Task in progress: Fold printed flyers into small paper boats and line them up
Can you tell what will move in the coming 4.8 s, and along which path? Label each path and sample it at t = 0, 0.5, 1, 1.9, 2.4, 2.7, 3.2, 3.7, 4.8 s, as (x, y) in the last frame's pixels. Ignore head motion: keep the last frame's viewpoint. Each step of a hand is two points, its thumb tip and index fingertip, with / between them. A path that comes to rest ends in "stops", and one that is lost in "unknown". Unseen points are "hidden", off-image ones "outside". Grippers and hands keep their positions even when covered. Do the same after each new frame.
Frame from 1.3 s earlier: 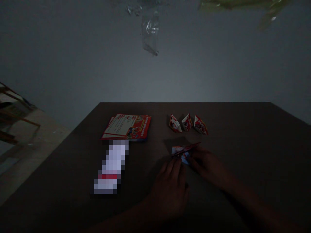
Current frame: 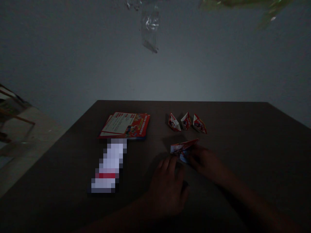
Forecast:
left hand: (190, 187)/(185, 168) (191, 190)/(186, 169) (192, 190)/(187, 171) (192, 189)/(183, 162) (192, 188)/(184, 162) (192, 188)/(187, 165) (191, 189)/(184, 164) stops
right hand: (188, 156)/(189, 163) (188, 155)/(189, 163) (188, 155)/(190, 164) (187, 155)/(190, 163) (188, 155)/(191, 163) (189, 156)/(190, 163) (184, 158)/(194, 162) (194, 162)/(199, 163) (194, 161)/(192, 162)

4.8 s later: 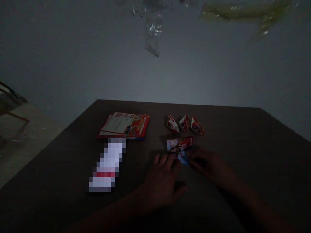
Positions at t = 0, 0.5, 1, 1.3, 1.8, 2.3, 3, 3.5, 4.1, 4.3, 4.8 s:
folded blue and red flyer: (180, 150) (184, 155) (184, 155) (183, 155) (182, 156) (181, 151) (196, 157) (196, 167) (188, 171) (186, 172) (185, 162)
left hand: (188, 188)/(182, 163) (183, 177)/(182, 167) (168, 157)/(166, 149) (170, 156)/(170, 149) (170, 158)/(171, 159) (169, 154)/(170, 153) (174, 164)/(176, 162) (175, 167)/(180, 166) (172, 165)/(173, 166) (171, 170)/(173, 169) (170, 169)/(171, 167)
right hand: (191, 162)/(189, 162) (195, 159)/(193, 161) (195, 159)/(194, 161) (193, 163)/(189, 163) (190, 168)/(184, 164) (190, 167)/(184, 161) (194, 162)/(192, 162) (200, 166)/(200, 165) (197, 165)/(186, 158) (192, 170)/(181, 167) (193, 173)/(184, 167)

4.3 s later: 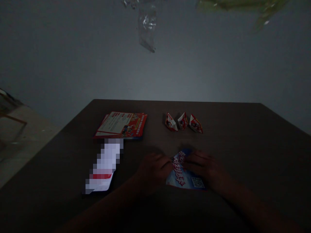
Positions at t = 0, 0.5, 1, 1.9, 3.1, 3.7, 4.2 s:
folded blue and red flyer: (185, 172) (184, 161) (181, 157) stops
left hand: (170, 169)/(172, 169) (168, 169)/(169, 167) (169, 166)/(167, 166) stops
right hand: (191, 169)/(180, 166) (192, 172)/(183, 167) (187, 163)/(187, 164) (187, 160)/(191, 155) (176, 174)/(176, 177) (180, 173)/(179, 175) (184, 171)/(185, 178)

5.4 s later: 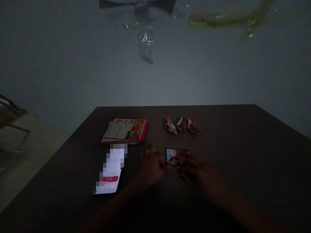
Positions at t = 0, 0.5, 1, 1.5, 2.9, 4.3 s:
folded blue and red flyer: (177, 158) (177, 158) (177, 159) (175, 158) (170, 159) (171, 155)
left hand: (170, 168)/(163, 167) (166, 167)/(163, 166) (171, 166)/(167, 158) (169, 164)/(169, 164) (160, 162)/(166, 157) (158, 165)/(163, 164)
right hand: (183, 174)/(182, 176) (182, 170)/(180, 172) (188, 154)/(183, 155) (184, 153)/(182, 145) (176, 172)/(168, 165) (175, 166)/(174, 170)

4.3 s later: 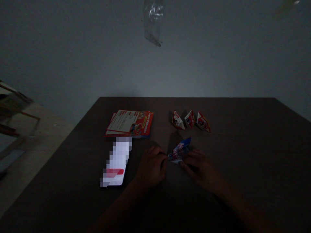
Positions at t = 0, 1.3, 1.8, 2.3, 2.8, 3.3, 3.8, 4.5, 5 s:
left hand: (164, 161)/(169, 160) (180, 177)/(179, 161) (181, 178)/(179, 161) (179, 175)/(175, 159) (180, 177)/(175, 160) (180, 177)/(174, 160) (180, 177)/(174, 159) (180, 177)/(174, 159) (178, 173)/(172, 156)
right hand: (182, 164)/(181, 168) (182, 153)/(181, 159) (182, 154)/(181, 158) (182, 154)/(183, 158) stops

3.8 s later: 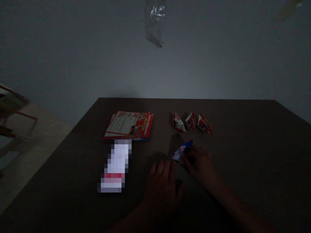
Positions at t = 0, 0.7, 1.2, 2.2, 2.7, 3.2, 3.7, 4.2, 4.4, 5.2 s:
left hand: (181, 182)/(175, 163) (182, 182)/(175, 163) (179, 178)/(173, 159) (180, 179)/(178, 162) (180, 178)/(178, 162) (181, 178)/(179, 162) (180, 179)/(182, 164) (180, 180)/(183, 165) (180, 179)/(180, 162) (180, 180)/(179, 163)

